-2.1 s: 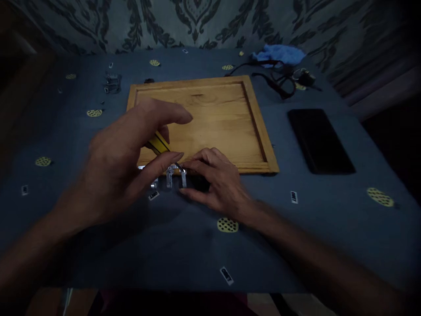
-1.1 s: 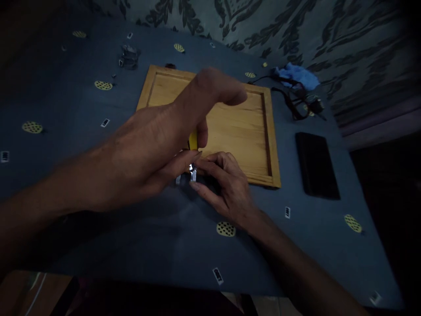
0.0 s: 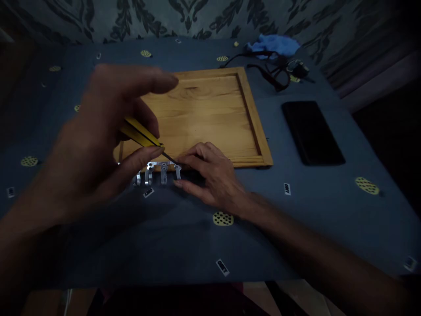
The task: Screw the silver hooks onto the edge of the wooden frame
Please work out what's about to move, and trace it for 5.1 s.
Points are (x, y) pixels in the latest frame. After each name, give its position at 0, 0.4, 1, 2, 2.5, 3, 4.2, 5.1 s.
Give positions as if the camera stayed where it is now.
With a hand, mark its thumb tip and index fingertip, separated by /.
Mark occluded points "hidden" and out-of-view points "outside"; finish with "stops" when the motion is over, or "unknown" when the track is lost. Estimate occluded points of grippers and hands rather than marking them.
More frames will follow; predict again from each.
yellow and black screwdriver: (146, 138) (150, 140) (153, 144) (158, 148) (157, 148) (157, 144) (156, 144) (158, 138)
left hand: (156, 149)/(174, 82) (157, 149)/(183, 87) (161, 156)/(179, 100) (162, 160)/(186, 103) (161, 163)/(184, 104) (167, 159)/(188, 92) (165, 161)/(181, 103) (191, 152)/(171, 96)

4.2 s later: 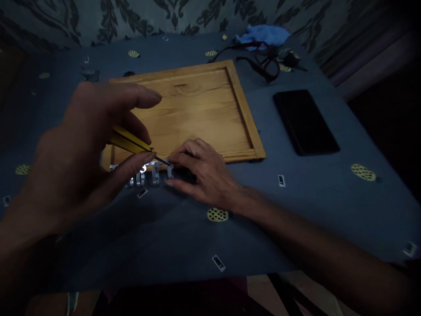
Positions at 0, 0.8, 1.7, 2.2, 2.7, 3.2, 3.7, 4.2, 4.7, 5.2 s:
yellow and black screwdriver: (136, 144) (135, 137) (139, 140) (136, 135) (134, 129) (141, 137) (146, 143) (136, 132) (135, 132) (141, 135)
left hand: (148, 160)/(156, 101) (171, 149)/(142, 95) (164, 144)/(154, 118) unknown

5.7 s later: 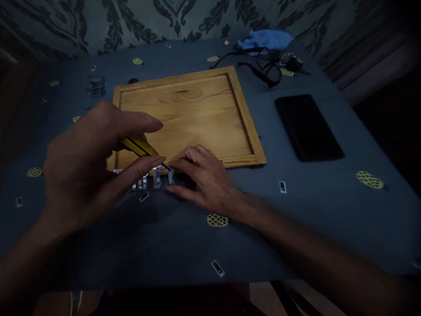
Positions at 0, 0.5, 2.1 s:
left hand: (163, 153)/(160, 128) (159, 159)/(154, 122) (137, 152)/(145, 132)
right hand: (162, 191)/(167, 168) (163, 190)/(169, 167) (167, 187)/(168, 177)

